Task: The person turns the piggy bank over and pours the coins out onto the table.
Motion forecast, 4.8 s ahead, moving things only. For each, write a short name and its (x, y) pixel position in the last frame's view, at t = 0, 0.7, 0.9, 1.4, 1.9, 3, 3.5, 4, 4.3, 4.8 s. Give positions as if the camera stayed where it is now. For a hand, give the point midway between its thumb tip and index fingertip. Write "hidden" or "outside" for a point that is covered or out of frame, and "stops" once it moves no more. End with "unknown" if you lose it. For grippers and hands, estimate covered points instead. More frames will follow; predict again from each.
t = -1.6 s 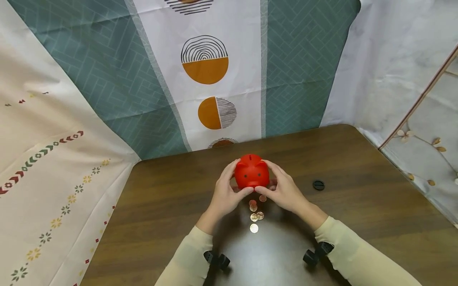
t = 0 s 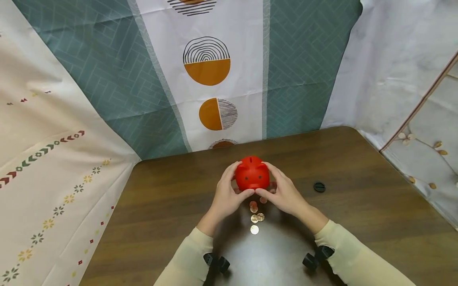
red piggy bank: (253, 174) (250, 169) (250, 170) (251, 175) (249, 178) (244, 184) (219, 188) (196, 192) (192, 191) (196, 188)
left hand: (246, 175) (244, 168) (243, 170) (242, 172) (237, 171) (231, 176) (207, 181) (184, 191) (182, 193) (187, 194)
right hand: (256, 177) (256, 170) (256, 172) (256, 173) (254, 178) (250, 186) (224, 188) (199, 188) stops

